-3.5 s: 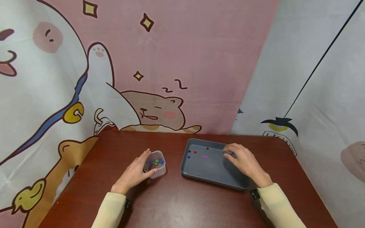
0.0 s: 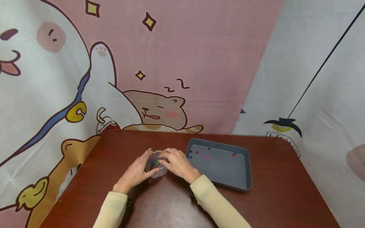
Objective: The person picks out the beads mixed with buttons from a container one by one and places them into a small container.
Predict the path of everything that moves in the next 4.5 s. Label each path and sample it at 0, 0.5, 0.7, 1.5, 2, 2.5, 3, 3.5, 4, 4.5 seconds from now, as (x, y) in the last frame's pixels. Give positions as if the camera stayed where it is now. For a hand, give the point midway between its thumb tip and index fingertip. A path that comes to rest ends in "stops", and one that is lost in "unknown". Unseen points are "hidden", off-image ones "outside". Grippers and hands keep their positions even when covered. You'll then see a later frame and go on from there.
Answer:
small blue bead: (236, 153) (236, 153) (236, 153) hidden hidden hidden hidden hidden hidden (229, 159)
right hand: (163, 160) (170, 159) (176, 158) (212, 154) (225, 152) (230, 152) (232, 152) (231, 156) stops

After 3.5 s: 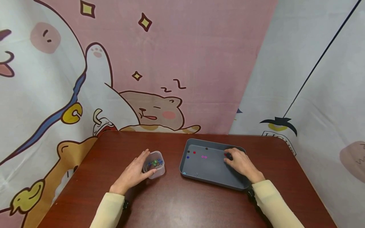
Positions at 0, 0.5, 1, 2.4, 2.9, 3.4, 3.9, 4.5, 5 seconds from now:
small blue bead: hidden hidden (226, 158) (225, 157) (224, 155) (218, 154) (206, 155) (185, 154) (168, 155)
right hand: (228, 156) (228, 156) (228, 158) (229, 159) (228, 157) (222, 156) (209, 157) (188, 156) (171, 157)

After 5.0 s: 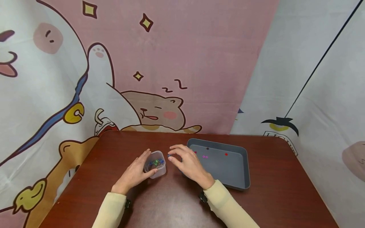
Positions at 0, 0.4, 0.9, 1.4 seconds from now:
small blue bead: (169, 155) (162, 158) (160, 160) hidden
right hand: (172, 157) (165, 159) (163, 161) (168, 160)

